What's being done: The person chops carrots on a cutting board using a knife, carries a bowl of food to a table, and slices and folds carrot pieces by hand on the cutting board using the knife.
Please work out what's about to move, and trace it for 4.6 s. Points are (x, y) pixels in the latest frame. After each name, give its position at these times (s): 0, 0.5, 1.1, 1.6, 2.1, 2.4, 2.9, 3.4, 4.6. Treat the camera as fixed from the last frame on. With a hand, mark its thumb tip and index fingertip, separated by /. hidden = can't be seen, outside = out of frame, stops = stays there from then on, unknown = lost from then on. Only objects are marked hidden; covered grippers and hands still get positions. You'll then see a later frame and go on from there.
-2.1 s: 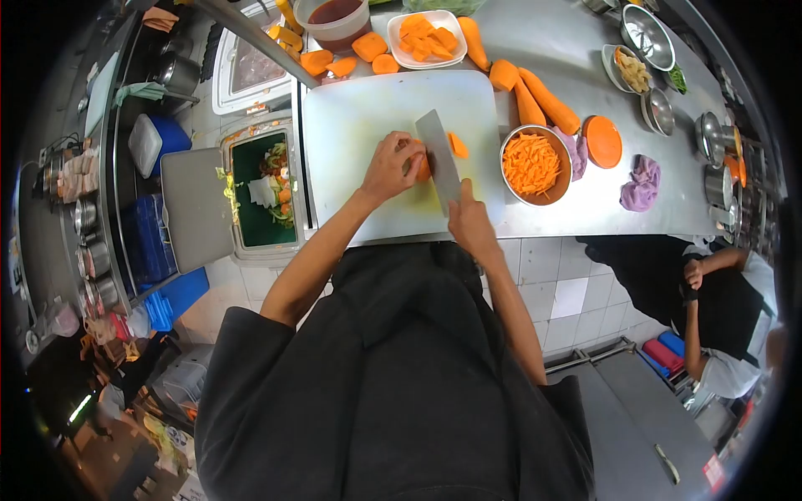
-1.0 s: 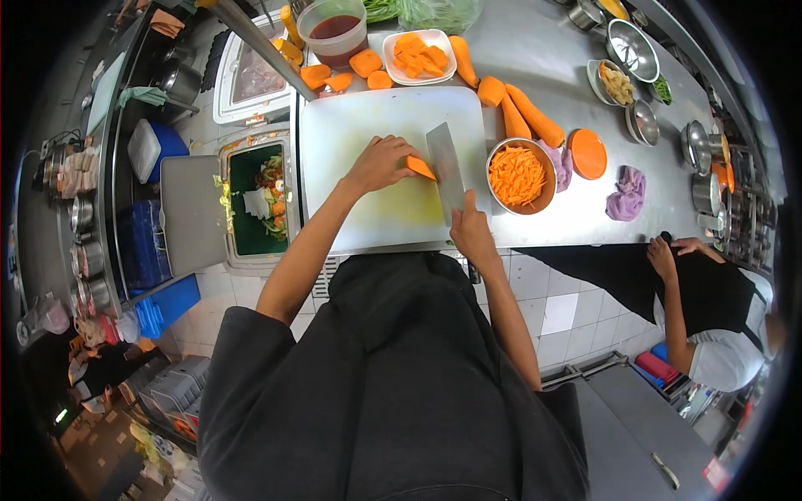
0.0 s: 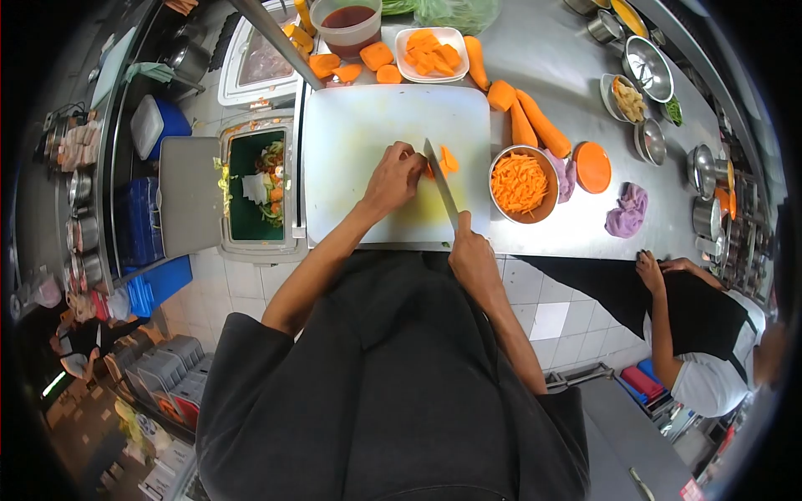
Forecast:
carrot chunk: (427, 168) (428, 169) (411, 168) (420, 171) (419, 171) (418, 172) (418, 170) (413, 169) (398, 152)
left hand: (419, 165)/(421, 160) (419, 164)/(421, 159) (403, 170)/(408, 161) (410, 167)/(414, 163) (410, 167)/(414, 162) (410, 167)/(413, 160) (410, 168)/(414, 162) (409, 165)/(413, 159) (399, 163)/(409, 143)
right hand: (459, 234)/(463, 224) (460, 241)/(464, 226) (460, 231)/(469, 223) (453, 247)/(455, 232) (447, 234)/(452, 223) (446, 236)/(452, 227) (450, 245)/(452, 230) (442, 233)/(445, 220) (458, 234)/(471, 206)

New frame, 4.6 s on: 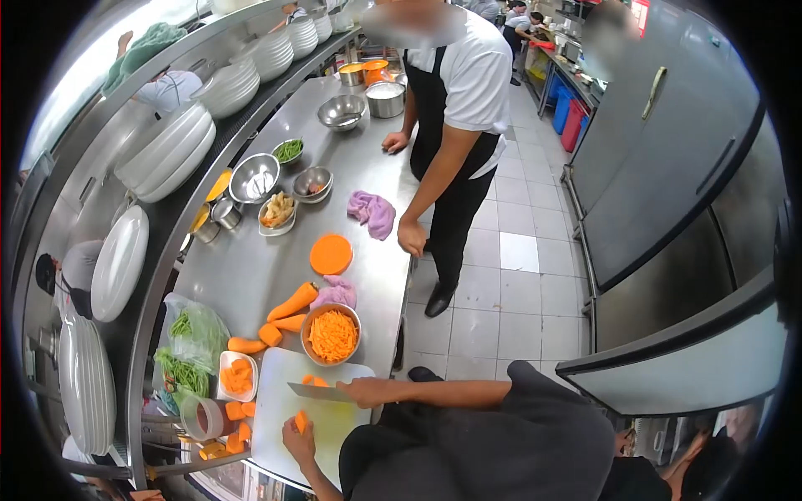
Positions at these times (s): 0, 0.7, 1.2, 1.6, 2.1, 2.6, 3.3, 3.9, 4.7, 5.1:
steel cleaver: (320, 392) (318, 396) (315, 403) (290, 411) (297, 414) stops
empty white square dish: hidden hidden hidden hidden hidden hidden hidden hidden (238, 69) (221, 79)
left hand: (308, 423)/(295, 413) (311, 424)/(296, 420) (308, 435)/(293, 426) (302, 431)/(290, 429) (339, 363)/(328, 364) (433, 256)/(428, 252) (469, 181)/(465, 185) (474, 233)/(474, 243) (258, 64)/(245, 61) (240, 69)/(228, 81)
right hand: (361, 395)/(342, 382) (364, 404)/(340, 389) (350, 410)/(334, 403) (322, 421)/(306, 409) (433, 341)/(425, 340) (505, 313)/(501, 301) (515, 248)/(516, 242) (562, 250)/(561, 250) (464, 182)/(462, 182) (401, 177)/(400, 180)

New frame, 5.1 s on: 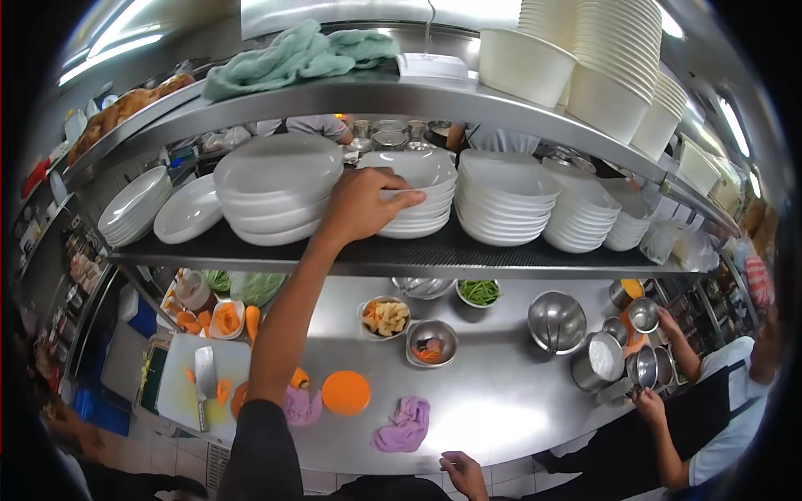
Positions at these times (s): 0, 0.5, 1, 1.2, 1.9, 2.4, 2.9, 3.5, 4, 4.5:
empty white square dish: (409, 170) (349, 381) (320, 282) (321, 278) (327, 277) stops
left hand: (419, 190)/(404, 185) (319, 371)/(312, 362) (327, 298)/(327, 295) (329, 293)/(329, 284) outside (214, 442)/(218, 437) (173, 371)/(172, 363) (181, 368)/(182, 364) (188, 371)/(187, 368) (189, 373)/(189, 369)
right hand: (443, 457)/(445, 453) (451, 424)/(452, 419) (449, 475)/(454, 472) outside outside outside (189, 414)/(197, 401) (194, 407)/(199, 397) (192, 398)/(196, 392) (187, 408)/(191, 402)

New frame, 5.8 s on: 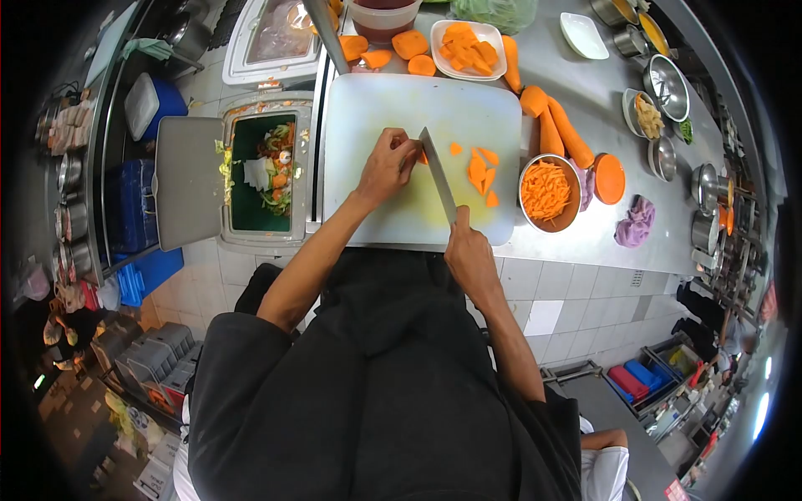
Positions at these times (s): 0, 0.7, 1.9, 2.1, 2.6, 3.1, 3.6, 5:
steel cleaver: (439, 175) (499, 207) (468, 216) (463, 213) (462, 212) (460, 213) (457, 211) (428, 197)
carrot chunk: (422, 158) (421, 154) (415, 155) (415, 156) (426, 163) (427, 168) (428, 173) (412, 174)
left hand: (413, 152)/(419, 143) (419, 129)/(419, 118) (410, 160)/(409, 144) (412, 162)/(408, 146) (418, 165)/(422, 152) (421, 175)/(421, 162) (421, 181)/(423, 165) (421, 167)/(416, 166)
right hand: (453, 225)/(459, 218) (491, 243)/(500, 239) (465, 251)/(473, 241) (459, 244)/(469, 235) (459, 245)/(471, 238) (459, 245)/(470, 239) (454, 246)/(466, 238) (431, 254)/(440, 222)

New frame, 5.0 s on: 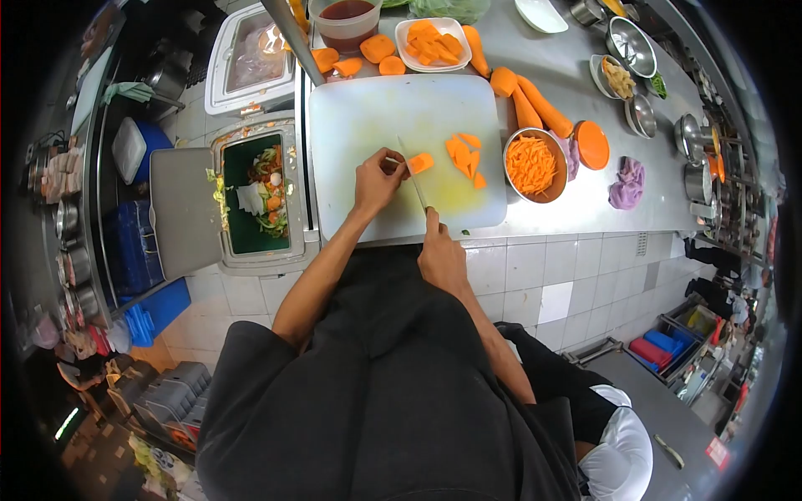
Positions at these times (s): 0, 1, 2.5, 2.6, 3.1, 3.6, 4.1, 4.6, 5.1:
steel cleaver: (415, 179) (448, 176) (458, 171) (458, 171) (448, 165) (441, 166) (440, 166) (437, 167) (437, 161)
carrot chunk: (399, 167) (401, 147) (408, 155) (411, 155) (422, 152) stops
left hand: (406, 159)/(401, 159) (395, 132)/(391, 130) (408, 162)/(410, 143) (413, 164)/(413, 146) (420, 154)/(417, 140) (421, 153)/(424, 140) stops
right hand: (429, 241)/(433, 208) (455, 221)/(462, 201) (460, 214)/(472, 195) (460, 215)/(471, 195) (454, 223)/(462, 198) (452, 230)/(457, 202) (450, 231)/(456, 207) (446, 228)/(452, 212) (445, 220)/(450, 208)

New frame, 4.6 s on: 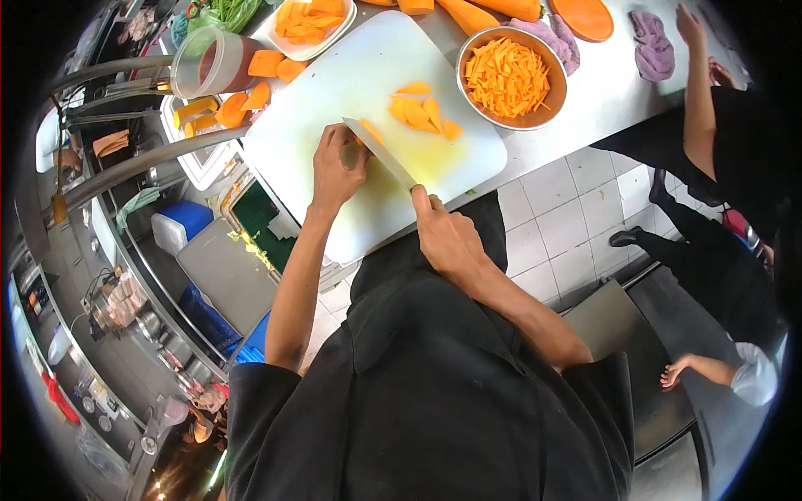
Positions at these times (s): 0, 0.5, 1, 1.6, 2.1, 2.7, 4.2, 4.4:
steel cleaver: (381, 154) (378, 146) (405, 140) (385, 161) (373, 165) (374, 164) (419, 145) (410, 159)
carrot chunk: (361, 140) (362, 139) (367, 142) (356, 153) (357, 155) (356, 155) (355, 157) (348, 161)
left hand: (365, 143)/(356, 126) (361, 143)/(356, 126) (354, 146)/(358, 127) (363, 163)/(338, 144) (358, 161)/(353, 147) (360, 158)/(356, 141) (357, 168)/(344, 152) (358, 171)/(338, 153)
right hand: (425, 216)/(424, 194) (421, 206)/(421, 190) (439, 185)/(442, 162) (428, 221)/(423, 198) (425, 223)/(416, 200) (426, 221)/(423, 200) (451, 191)/(454, 164) (444, 204)/(449, 177)

